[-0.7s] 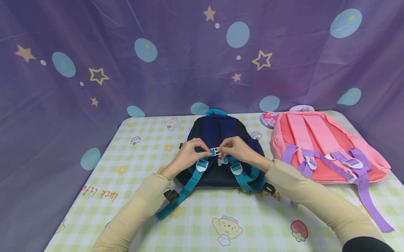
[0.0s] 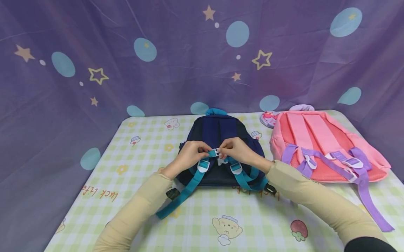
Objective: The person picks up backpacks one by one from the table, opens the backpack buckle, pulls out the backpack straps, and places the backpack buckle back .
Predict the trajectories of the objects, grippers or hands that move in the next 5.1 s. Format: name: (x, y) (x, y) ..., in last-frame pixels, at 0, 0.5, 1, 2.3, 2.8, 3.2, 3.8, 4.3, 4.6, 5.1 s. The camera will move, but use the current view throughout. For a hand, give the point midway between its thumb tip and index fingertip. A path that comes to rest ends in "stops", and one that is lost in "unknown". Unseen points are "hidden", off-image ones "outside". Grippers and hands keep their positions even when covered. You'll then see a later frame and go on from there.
teal backpack chest strap: (210, 153) (210, 154) (210, 154) (212, 155) (212, 157) (210, 163) (212, 160) stops

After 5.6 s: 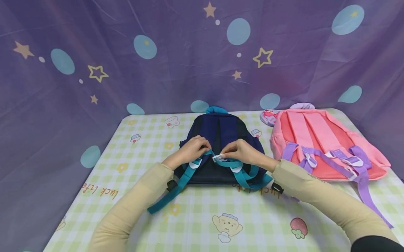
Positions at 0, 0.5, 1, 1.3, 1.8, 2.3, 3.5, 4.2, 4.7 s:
white plastic buckle: (217, 158) (218, 159) (220, 163) (221, 163) (222, 163) (222, 164) (224, 168) (225, 170) (230, 174)
teal backpack chest strap: (210, 153) (210, 153) (210, 154) (212, 155) (213, 157) (214, 159) (213, 155) (213, 157) (216, 162)
left hand: (206, 150) (204, 148) (203, 149) (206, 153) (212, 160) (210, 158) (208, 153) (206, 156) (208, 159)
right hand: (216, 156) (217, 157) (218, 160) (219, 161) (220, 161) (220, 162) (220, 166) stops

